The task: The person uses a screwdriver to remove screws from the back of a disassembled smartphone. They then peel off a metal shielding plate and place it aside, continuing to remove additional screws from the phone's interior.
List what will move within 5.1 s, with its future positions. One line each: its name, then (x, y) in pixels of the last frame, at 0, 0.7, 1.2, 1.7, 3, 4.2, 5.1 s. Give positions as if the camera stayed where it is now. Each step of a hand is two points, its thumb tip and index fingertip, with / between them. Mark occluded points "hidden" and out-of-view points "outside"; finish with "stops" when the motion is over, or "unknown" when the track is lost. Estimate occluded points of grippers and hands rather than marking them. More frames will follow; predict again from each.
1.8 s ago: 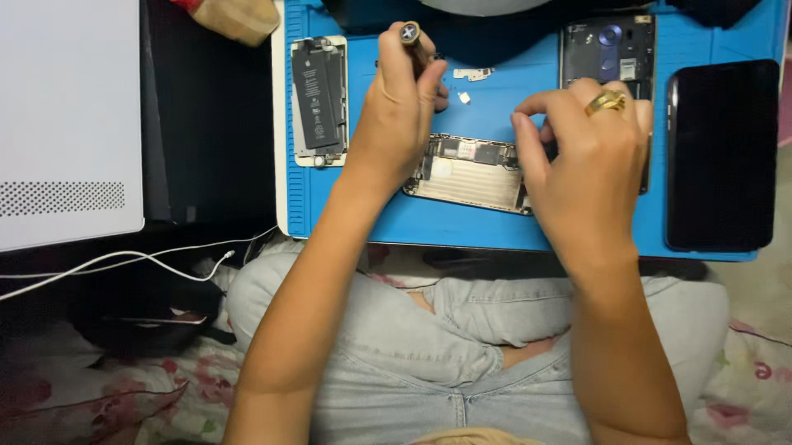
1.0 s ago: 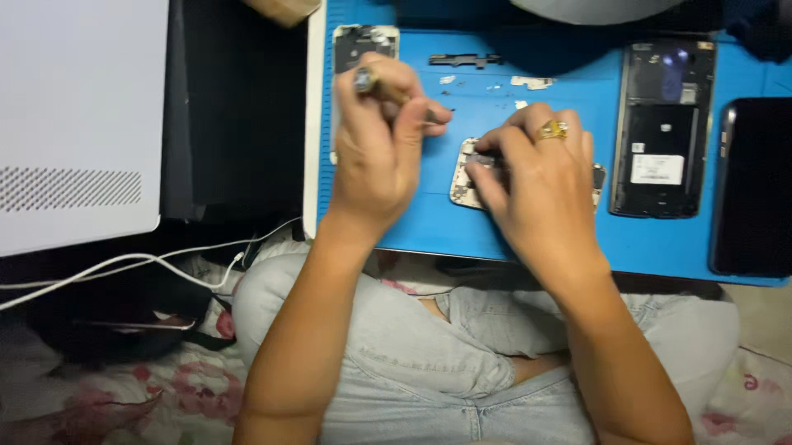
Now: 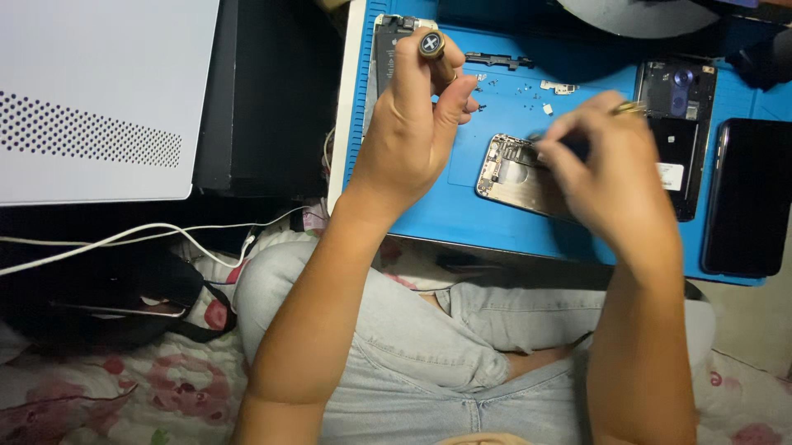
brass precision screwdriver: (447, 73) (450, 75) (468, 84) (491, 95) (523, 144) hidden hidden
gold metal phone housing: (547, 179) (547, 179) (547, 179) (542, 179) (520, 201) stops
small metal shielding plate: (536, 140) (563, 91) (571, 93) stops
L-shaped phone logic board: (528, 156) (528, 156) (528, 156) (533, 159) (522, 184) stops
left hand: (467, 83)/(456, 58) (473, 85)/(458, 51) (486, 100)/(480, 81) (499, 108)/(499, 49) (538, 159)/(547, 107) (549, 156)/(588, 120) (560, 156)/(591, 122)
right hand: (543, 142)/(549, 142) (575, 97)/(585, 96) (552, 169)/(564, 146) (533, 215)/(559, 159) (528, 246)/(565, 176) (531, 239)/(569, 175) (554, 184)/(563, 176)

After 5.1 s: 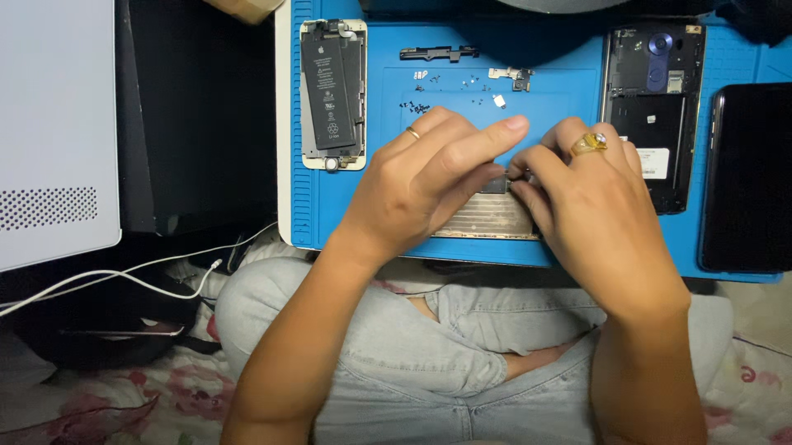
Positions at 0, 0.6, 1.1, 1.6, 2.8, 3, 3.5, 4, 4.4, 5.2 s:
left hand: (500, 161)/(515, 126) (496, 161)/(517, 127) (498, 168)/(528, 134) (489, 161)/(510, 116) (489, 154)/(492, 109) (493, 155)/(499, 112) (497, 159)/(502, 114) (497, 159)/(501, 114) (494, 153)/(515, 124) (490, 153)/(492, 108)
right hand: (516, 184)/(524, 174) (516, 177)/(531, 178) (506, 193)/(534, 179) (523, 157)/(532, 161) (521, 157)/(529, 160) (521, 157)/(531, 162) (520, 157)/(532, 164) (522, 158)/(531, 164) (523, 156)/(540, 160) (520, 158)/(529, 162)

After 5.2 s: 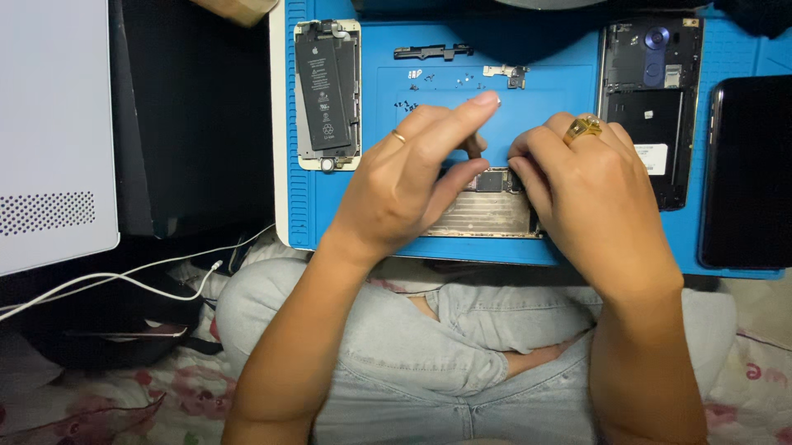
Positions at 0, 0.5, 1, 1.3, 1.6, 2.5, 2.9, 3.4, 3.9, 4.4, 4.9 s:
brass precision screwdriver: (473, 146) (425, 97) (439, 69) (421, 70) (364, 96) (391, 118) stops
L-shaped phone logic board: (485, 182) (467, 180) stops
left hand: (485, 152)/(484, 106) (444, 112)/(419, 66) (458, 73)/(446, 62) (441, 68)/(426, 61) (387, 98)/(373, 89) (408, 129)/(396, 107) stops
right hand: (517, 156)/(525, 160) (469, 200)/(481, 167) (464, 183)/(481, 177) (463, 188)/(483, 176) (463, 185)/(481, 173) (468, 177)/(484, 164) (469, 177)/(485, 164) (548, 164)/(548, 140) (527, 161)/(532, 158) (529, 154)/(533, 148) (501, 183)/(505, 155)

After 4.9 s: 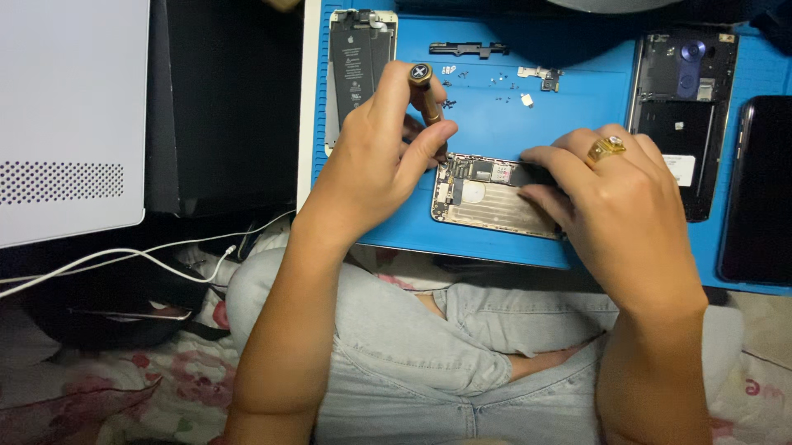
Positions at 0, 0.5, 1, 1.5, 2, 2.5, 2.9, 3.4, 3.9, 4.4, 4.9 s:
brass precision screwdriver: (432, 112) (432, 111) (431, 111) (430, 111) (430, 109) (387, 81) (424, 104) (478, 148) (309, 85) (313, 77) (332, 69)
L-shaped phone logic board: (506, 174) (506, 173) (504, 173) (502, 173) (501, 173) (505, 163) (491, 172) (517, 181) (351, 83) (356, 81) (358, 80)
left hand: (449, 126)/(436, 101) (449, 124)/(436, 100) (449, 125)/(436, 101) (448, 123)/(435, 99) (449, 125)/(436, 100) (399, 95)/(410, 84) (469, 143)/(477, 104) (508, 195)/(505, 180) (344, 79)/(348, 99) (347, 75)/(336, 102) (354, 61)/(365, 84)
right hand: (526, 185)/(533, 157) (526, 177)/(538, 172) (526, 174)/(539, 173) (525, 174)/(538, 175) (524, 175)/(531, 171) (522, 155)/(530, 162) (522, 191)/(521, 186) (529, 198)/(503, 195) (534, 170)/(532, 150) (500, 238)/(510, 156) (492, 225)/(511, 147)

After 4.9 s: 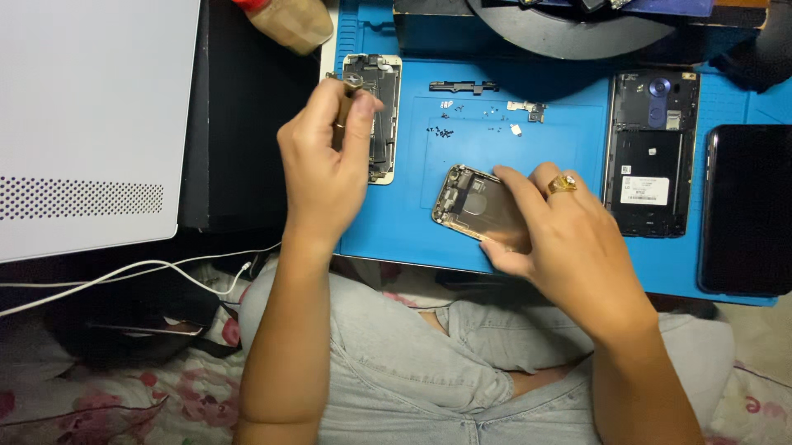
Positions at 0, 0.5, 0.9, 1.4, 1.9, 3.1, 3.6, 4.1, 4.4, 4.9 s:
brass precision screwdriver: (345, 105) (413, 138) (436, 146) (444, 151) (460, 163) (456, 149) (466, 112) (475, 101) (459, 100) (425, 122)
gold metal phone housing: (500, 213) (502, 215) (503, 216) (503, 218) (502, 217) (502, 216) (506, 215) (508, 215) (506, 216) (514, 200)
left hand: (365, 99)/(373, 117) (448, 153)/(427, 93) (465, 167)/(442, 115) (470, 172)/(454, 121) (479, 175)/(483, 134) (464, 169)/(463, 112) (480, 126)/(473, 102) (493, 115)/(484, 92) (475, 107)/(467, 90) (432, 134)/(430, 129)
right hand: (488, 241)/(502, 171) (493, 247)/(506, 169) (491, 247)/(501, 171) (492, 247)/(501, 169) (492, 247)/(500, 169) (495, 248)/(495, 171) (491, 245)/(494, 172) (495, 247)/(501, 175) (493, 250)/(501, 175) (495, 236)/(513, 143)

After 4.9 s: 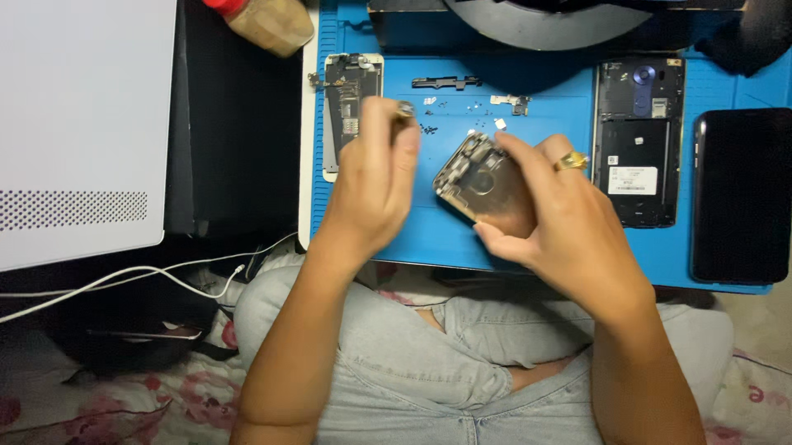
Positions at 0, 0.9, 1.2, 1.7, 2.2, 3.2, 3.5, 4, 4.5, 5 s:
brass precision screwdriver: (403, 119) (407, 176) (443, 183) hidden hidden (478, 213) (478, 206) (472, 207) (476, 205) (478, 192)
gold metal phone housing: (500, 194) (507, 216) (502, 221) (513, 224) (520, 221) stops
left hand: (410, 131)/(409, 126) (439, 181)/(401, 117) (471, 195)/(444, 200) (489, 203)/(452, 200) (491, 202)/(468, 197) (471, 221)/(474, 217) (483, 222)/(471, 215) (483, 211)/(466, 212) (470, 211)/(472, 212) (484, 208)/(465, 204)
right hand: (482, 230)/(497, 137) (501, 250)/(497, 173) (496, 256)/(499, 183) (493, 252)/(497, 190) (495, 244)/(492, 193) (497, 242)/(496, 203) (497, 241)/(494, 201) (496, 240)/(496, 210) (495, 241)/(494, 206) (495, 241)/(498, 211)

